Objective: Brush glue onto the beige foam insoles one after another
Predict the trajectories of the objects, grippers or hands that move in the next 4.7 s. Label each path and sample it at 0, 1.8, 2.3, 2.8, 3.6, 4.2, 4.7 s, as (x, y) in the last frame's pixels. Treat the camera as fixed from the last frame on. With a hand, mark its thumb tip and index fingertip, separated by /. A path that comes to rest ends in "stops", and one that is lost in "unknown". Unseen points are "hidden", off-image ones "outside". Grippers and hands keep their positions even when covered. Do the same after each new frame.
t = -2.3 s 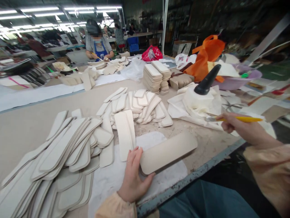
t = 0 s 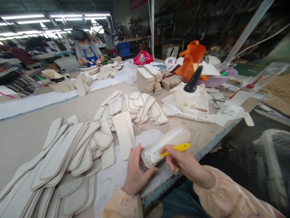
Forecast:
yellow-handled glue brush: (171, 151) hidden (229, 131) (229, 133) (214, 121) (199, 125) (191, 126)
thin cream foam strip: (123, 135) (123, 135) (123, 135) (125, 132) (158, 132) (168, 145) (167, 146)
left hand: (155, 167)/(140, 145) (128, 159)/(129, 152) (127, 157)/(129, 155) (129, 155)/(129, 156) (145, 147)/(138, 134) (150, 157)/(145, 164) (149, 158)/(145, 164)

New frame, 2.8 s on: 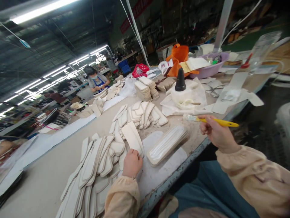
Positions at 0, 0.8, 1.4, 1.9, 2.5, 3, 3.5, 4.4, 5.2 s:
yellow-handled glue brush: (212, 121) (191, 115) (186, 120) (182, 122) (180, 125) (179, 126) (164, 152) (185, 127) (193, 129)
beige foam insole: (168, 144) (168, 144) (168, 144) (168, 144) (168, 144) (168, 144) (168, 144) (166, 145) (158, 140)
thin cream foam strip: (133, 138) (148, 133) (164, 142) (165, 143) (165, 144) (163, 145) (167, 143) (166, 143) (159, 139)
left hand: (138, 156)/(139, 157) (136, 144)/(132, 137) (151, 154)/(149, 160) (152, 155)/(150, 161) (152, 155)/(150, 160) (151, 155)/(147, 154) (152, 153)/(147, 152) (151, 153)/(147, 154) (136, 132)/(131, 129)
right hand: (207, 117)/(200, 118) (184, 114)/(184, 111) (176, 123)/(179, 116) (173, 125)/(174, 119) (175, 127)/(174, 121) (175, 127)/(172, 121) (161, 164)/(159, 153) (181, 129)/(179, 123) (183, 135)/(181, 127)

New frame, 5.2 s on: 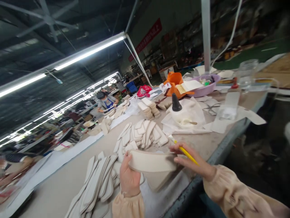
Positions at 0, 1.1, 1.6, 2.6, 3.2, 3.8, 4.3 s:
yellow-handled glue brush: (185, 151) (180, 155) (181, 155) (177, 155) (179, 154) (179, 151) (183, 146)
beige foam insole: (153, 162) (152, 167) (154, 166) (149, 167) (153, 167) (151, 168) (155, 170)
thin cream foam strip: (153, 162) (149, 167) (151, 166) (147, 166) (149, 167) (149, 166) (155, 168)
left hand: (132, 154)/(128, 152) (126, 163)/(124, 161) (136, 162)/(135, 158) (135, 164)/(133, 159) (120, 166)/(124, 161) (128, 168)/(128, 163) (134, 176)/(133, 168)
right hand: (176, 158)/(174, 150) (168, 159)/(172, 154) (169, 158)/(173, 152) (166, 160)/(171, 154) (168, 158)/(174, 152) (168, 155)/(174, 150) (173, 150)/(177, 145)

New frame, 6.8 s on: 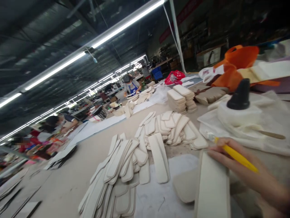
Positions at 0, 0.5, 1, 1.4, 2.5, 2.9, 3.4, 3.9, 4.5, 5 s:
yellow-handled glue brush: (233, 153) (235, 159) (254, 162) (263, 162) (204, 180) (247, 167) (249, 177) (207, 193) (245, 178) (206, 181)
beige foam insole: (213, 194) (164, 200) (117, 159) (112, 169) (119, 157) stops
thin cream foam strip: (213, 194) (164, 199) (117, 157) (112, 167) (119, 156) stops
right hand: (213, 153)/(218, 149) (216, 157)/(219, 151) (231, 156)/(238, 154) (247, 156)/(237, 151) (197, 174)/(195, 182) (232, 161)/(231, 168) (236, 174)/(237, 171) (195, 185)/(195, 193) (227, 170)/(226, 176) (198, 176)/(198, 185)

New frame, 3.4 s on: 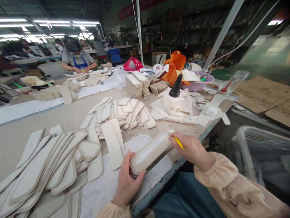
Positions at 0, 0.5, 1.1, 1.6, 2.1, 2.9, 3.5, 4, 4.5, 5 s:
yellow-handled glue brush: (177, 140) (155, 160) (175, 141) (154, 152) (191, 130) (185, 131) (208, 132) (207, 131) (204, 132) (204, 135)
thin cream foam strip: (112, 144) (112, 144) (112, 144) (112, 144) (112, 144) (112, 144) (112, 144) (112, 144) (115, 143) (98, 142)
left hand: (141, 169)/(129, 151) (143, 171)/(126, 151) (143, 172)/(127, 151) (143, 171)/(126, 151) (142, 170)/(127, 150) (142, 169)/(130, 152) (121, 166)/(118, 157) (118, 167)/(118, 160) (117, 167)/(120, 166) (87, 156)/(91, 149)
right hand: (171, 140)/(171, 138) (147, 157)/(147, 165) (168, 138)/(166, 144) (149, 149)/(149, 157) (186, 125)/(180, 130) (182, 127)/(178, 133) (202, 125)/(196, 127) (201, 127)/(194, 127) (199, 127)/(192, 127) (197, 131)/(192, 127)

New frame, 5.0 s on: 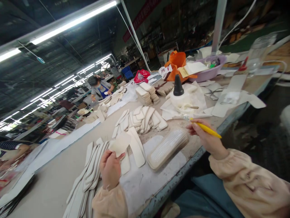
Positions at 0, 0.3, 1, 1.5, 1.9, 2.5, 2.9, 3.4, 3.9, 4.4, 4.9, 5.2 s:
yellow-handled glue brush: (203, 127) (190, 130) (192, 129) (187, 127) (187, 128) (188, 128) (187, 129) (164, 155) (184, 131) (187, 129) (173, 110) (174, 114)
beige foam insole: (168, 148) (168, 148) (168, 148) (168, 148) (168, 148) (168, 148) (168, 148) (168, 148) (168, 148) (164, 147) (155, 146) (161, 157)
thin cream foam strip: (120, 144) (161, 147) (164, 145) (165, 144) (166, 145) (165, 147) (165, 147) (166, 147) (166, 147) (164, 146) (154, 145) (161, 156)
left hand: (115, 152)/(117, 149) (143, 164)/(142, 159) (151, 164)/(152, 170) (153, 160)/(151, 166) (154, 160)/(152, 167) (154, 160)/(148, 152) (154, 160)/(149, 154) (155, 159)/(149, 154) (154, 159)/(149, 155) (152, 161)/(147, 155) (138, 159)/(152, 152) (150, 173)/(174, 173)
right hand: (194, 125)/(192, 122) (184, 131)/(184, 125) (181, 131)/(185, 126) (179, 130)/(181, 125) (179, 131)/(181, 127) (182, 132)/(183, 127) (182, 132)/(182, 127) (161, 166)/(160, 156) (178, 135)/(179, 129) (178, 130)/(180, 126) (156, 120)/(165, 109) (162, 123)/(170, 114)

